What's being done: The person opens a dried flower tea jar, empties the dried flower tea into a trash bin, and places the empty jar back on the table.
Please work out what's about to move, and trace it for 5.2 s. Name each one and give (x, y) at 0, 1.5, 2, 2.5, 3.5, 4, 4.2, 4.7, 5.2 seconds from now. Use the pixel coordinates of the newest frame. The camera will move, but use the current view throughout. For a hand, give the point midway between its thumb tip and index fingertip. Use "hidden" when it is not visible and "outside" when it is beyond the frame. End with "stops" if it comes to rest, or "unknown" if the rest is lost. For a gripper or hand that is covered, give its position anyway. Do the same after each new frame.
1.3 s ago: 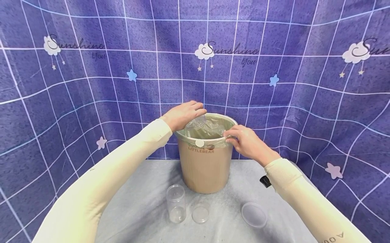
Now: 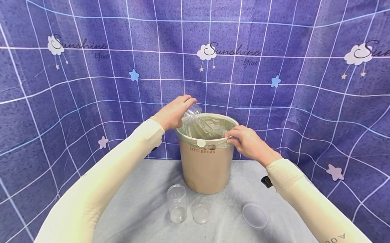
wide clear plastic jar: (191, 113) (188, 106) (185, 116) (188, 133) (203, 171) (215, 186) (218, 190) (221, 194) (222, 196)
left hand: (183, 111) (179, 109) (180, 121) (183, 138) (201, 174) (212, 190) (215, 193) (218, 199) (220, 200)
right hand: (222, 139) (223, 138) (223, 138) (223, 138) (223, 138) (224, 137) (227, 137) (235, 138) (243, 148)

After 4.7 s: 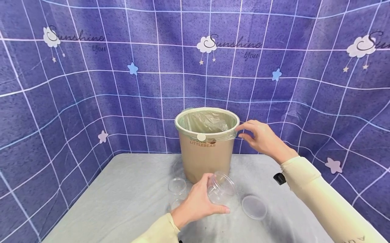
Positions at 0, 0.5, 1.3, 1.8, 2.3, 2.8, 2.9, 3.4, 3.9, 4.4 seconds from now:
wide clear plastic jar: (221, 188) (222, 190) (230, 194) (230, 195) (230, 196) (230, 197) stops
left hand: (218, 193) (219, 194) (225, 198) (225, 198) (225, 200) (224, 201) (223, 201) (223, 201) (222, 195) (222, 187)
right hand: (235, 133) (243, 142) (249, 150) (252, 153) (253, 158) (250, 166) (250, 167) (248, 169) stops

